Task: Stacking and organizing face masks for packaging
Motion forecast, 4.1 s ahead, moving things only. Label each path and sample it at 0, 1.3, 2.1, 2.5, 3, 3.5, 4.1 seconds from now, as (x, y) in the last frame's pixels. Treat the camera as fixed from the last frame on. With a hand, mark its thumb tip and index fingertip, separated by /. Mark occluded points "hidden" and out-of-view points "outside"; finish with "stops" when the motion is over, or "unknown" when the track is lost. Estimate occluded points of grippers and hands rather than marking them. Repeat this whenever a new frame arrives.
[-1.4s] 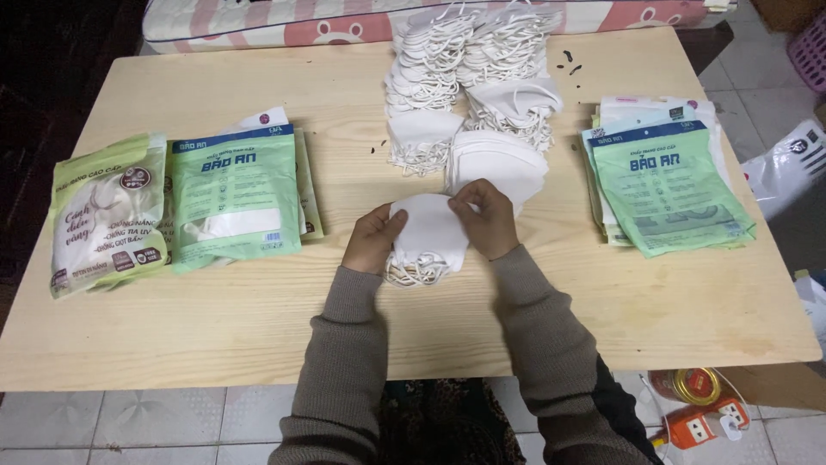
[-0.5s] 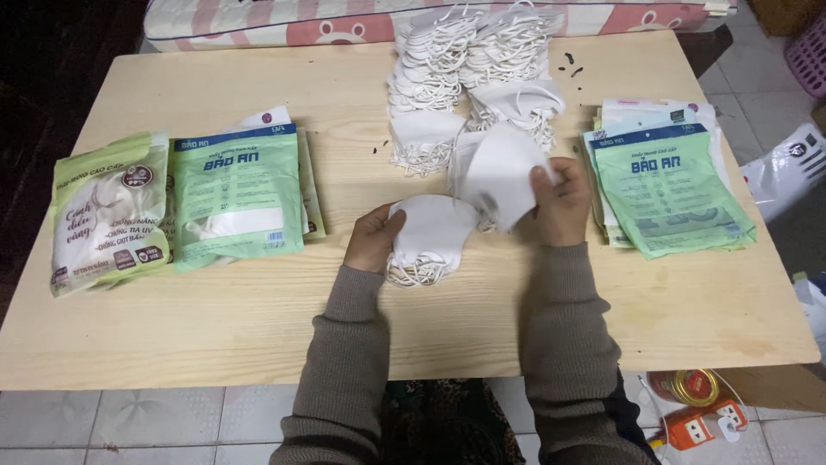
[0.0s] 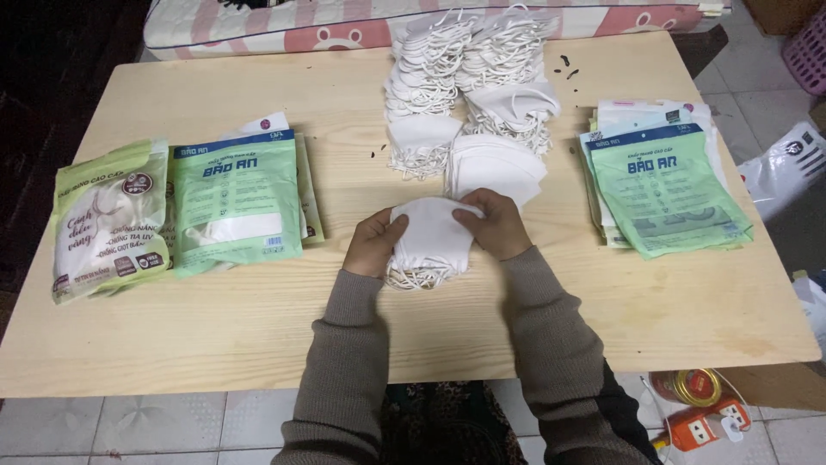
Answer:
white face mask: hidden hidden (493, 174) (493, 177) (498, 189) (481, 204) (446, 216)
left hand: (401, 219)/(408, 210) (402, 219)/(408, 210) (412, 228)/(402, 190) (410, 233)/(418, 218) (411, 232)/(417, 217) (388, 201)/(410, 210) (396, 214)/(406, 217)
right hand: (458, 213)/(462, 205) (462, 207)/(466, 203) (504, 187)/(539, 151) (518, 175)/(525, 175) (540, 168)/(552, 164) (518, 177)/(524, 173) (491, 180)/(497, 178)

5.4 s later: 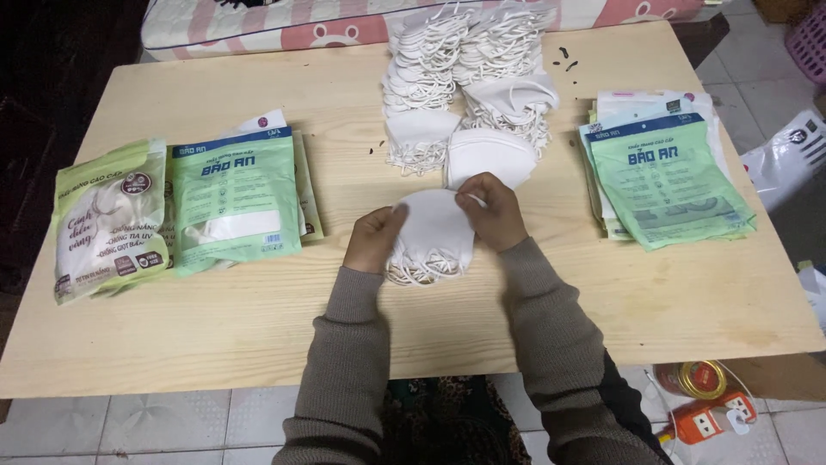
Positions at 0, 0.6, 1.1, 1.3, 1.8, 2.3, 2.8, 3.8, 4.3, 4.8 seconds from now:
white face mask: hidden (488, 164) (486, 166) (496, 166) (443, 213) (433, 214) (436, 219) hidden hidden hidden
white face mask: hidden hidden hidden hidden hidden hidden (485, 172) (437, 220) (464, 189) (431, 221)
left hand: (397, 213)/(404, 219) (399, 206)/(402, 196) (396, 210)/(404, 202) (396, 211)/(406, 204) (389, 207)/(403, 201) (393, 205)/(400, 192) (397, 211)/(403, 197) stops
right hand: (458, 201)/(461, 190) (504, 184)/(528, 149) (520, 172)/(527, 173) (536, 151)/(544, 160) (484, 188)/(496, 183) (481, 182)/(485, 180) (515, 172)/(523, 170) (472, 194)/(473, 181) (511, 168)/(509, 152) (463, 194)/(458, 182)

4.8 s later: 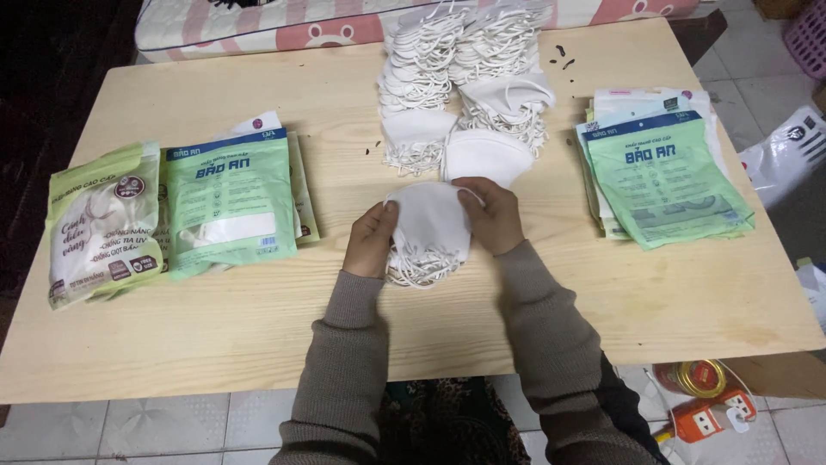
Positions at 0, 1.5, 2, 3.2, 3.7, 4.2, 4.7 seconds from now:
white face mask: hidden (458, 203) (436, 219) hidden hidden hidden hidden
left hand: (387, 209)/(401, 204) (402, 217)/(413, 200) (395, 206)/(402, 206) (331, 191)/(340, 189) (322, 198)/(330, 186) (324, 198)/(335, 186) (327, 195)/(337, 184)
right hand: (462, 195)/(456, 183) (494, 178)/(500, 163) (470, 193)/(473, 184) (457, 184)/(465, 175) (429, 233)/(445, 184) (428, 237)/(422, 185) (439, 236)/(434, 202)

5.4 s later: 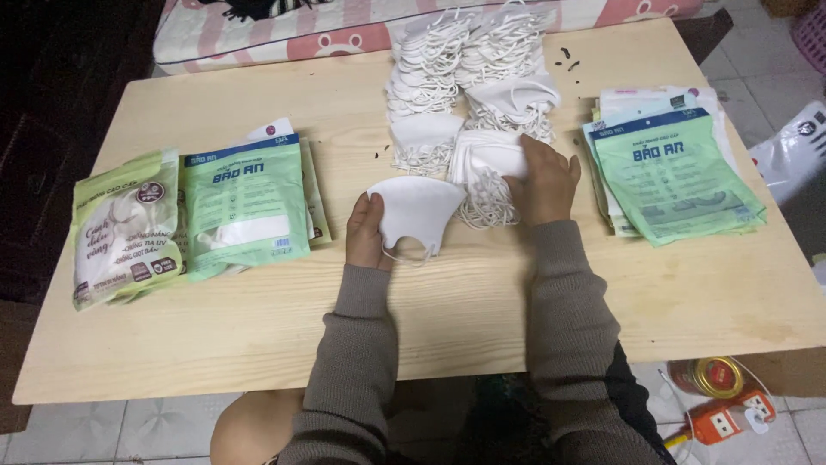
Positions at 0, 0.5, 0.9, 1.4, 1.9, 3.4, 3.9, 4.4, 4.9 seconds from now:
small stack of white face masks: (416, 213) (419, 215) (424, 215) (419, 212) (415, 215) (431, 233) (434, 236) (426, 232) (416, 228)
white face mask: hidden hidden (494, 165) (504, 178) (475, 215) (440, 234) (441, 233) (430, 229) hidden
left hand: (371, 197)/(377, 190) (377, 197)/(383, 189) (385, 195)/(391, 188) (380, 192)/(386, 184) (385, 198)/(391, 187) (399, 202)/(415, 192) (406, 210)/(419, 197) (390, 208)/(399, 195) (381, 207)/(390, 194)
right hand: (509, 179)/(524, 137) (504, 181)/(515, 139) (502, 183)/(512, 148) (517, 162)/(529, 155) (497, 197)/(498, 172) (439, 211)/(441, 203) (452, 195)/(455, 189) (497, 182)/(507, 156) (507, 178)/(517, 162)

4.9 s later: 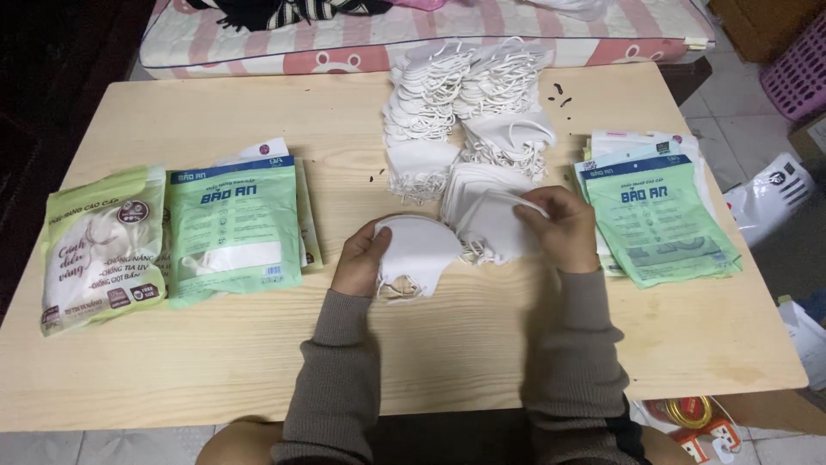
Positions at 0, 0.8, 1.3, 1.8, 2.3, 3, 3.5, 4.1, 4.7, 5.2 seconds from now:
small stack of white face masks: (417, 254) (428, 269) (426, 271) (428, 272) (432, 272) (423, 262) (429, 266) (436, 268) (427, 263) (419, 264)
white face mask: (501, 226) (445, 264) (445, 260) (434, 269) hidden hidden hidden hidden hidden hidden
white face mask: hidden hidden hidden hidden (486, 209) (500, 211) (435, 262) (441, 264) hidden hidden
white face mask: hidden hidden hidden hidden hidden hidden hidden (493, 209) (493, 212) (461, 255)
left hand: (381, 232)/(391, 218) (397, 237)/(412, 228) (402, 240)/(416, 229) (399, 238)/(413, 229) (415, 254)/(424, 233) (398, 241)/(403, 223) (403, 244)/(409, 230) (414, 251)/(420, 229) (400, 243)/(403, 224) (401, 239)/(406, 224)
right hand: (511, 211)/(523, 196) (450, 239)/(451, 224) (450, 236)/(450, 222) (435, 245)/(437, 233) (494, 217)/(507, 188) (518, 204)/(525, 200) (447, 248)/(450, 237) (502, 218)/(519, 188) (516, 201)/(519, 200) (468, 228)/(471, 216)

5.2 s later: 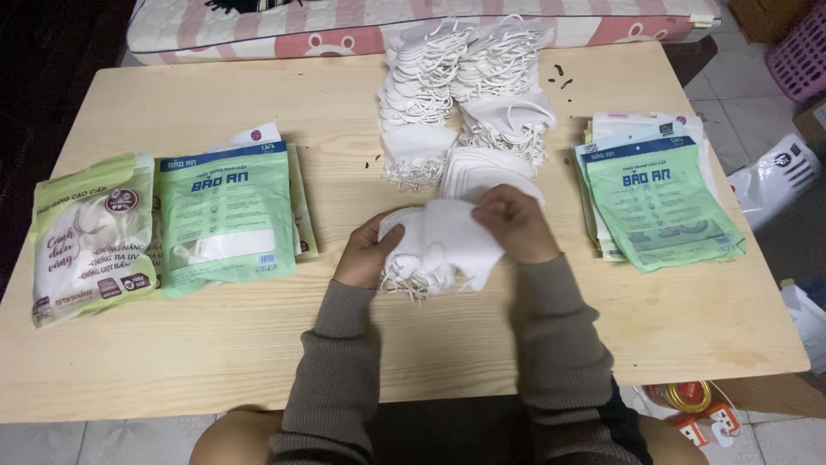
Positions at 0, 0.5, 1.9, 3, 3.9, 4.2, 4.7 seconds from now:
small stack of white face masks: (417, 252) (428, 254) (426, 253) (404, 231) (409, 226) stops
white face mask: (460, 242) (435, 250) hidden hidden hidden hidden hidden
white face mask: hidden (500, 191) (503, 189) (406, 218) hidden hidden hidden
left hand: (398, 227)/(403, 211) (405, 233)/(408, 213) (401, 233)/(401, 213) (370, 214)/(364, 196) (342, 196)/(383, 189) (354, 192)/(387, 184) (352, 197)/(370, 189)
right hand: (467, 214)/(470, 201) (450, 225)/(451, 217) (536, 176)/(552, 169) (465, 224)/(443, 183) (416, 243)/(422, 209) (410, 248)/(424, 203) (421, 244)/(424, 224)

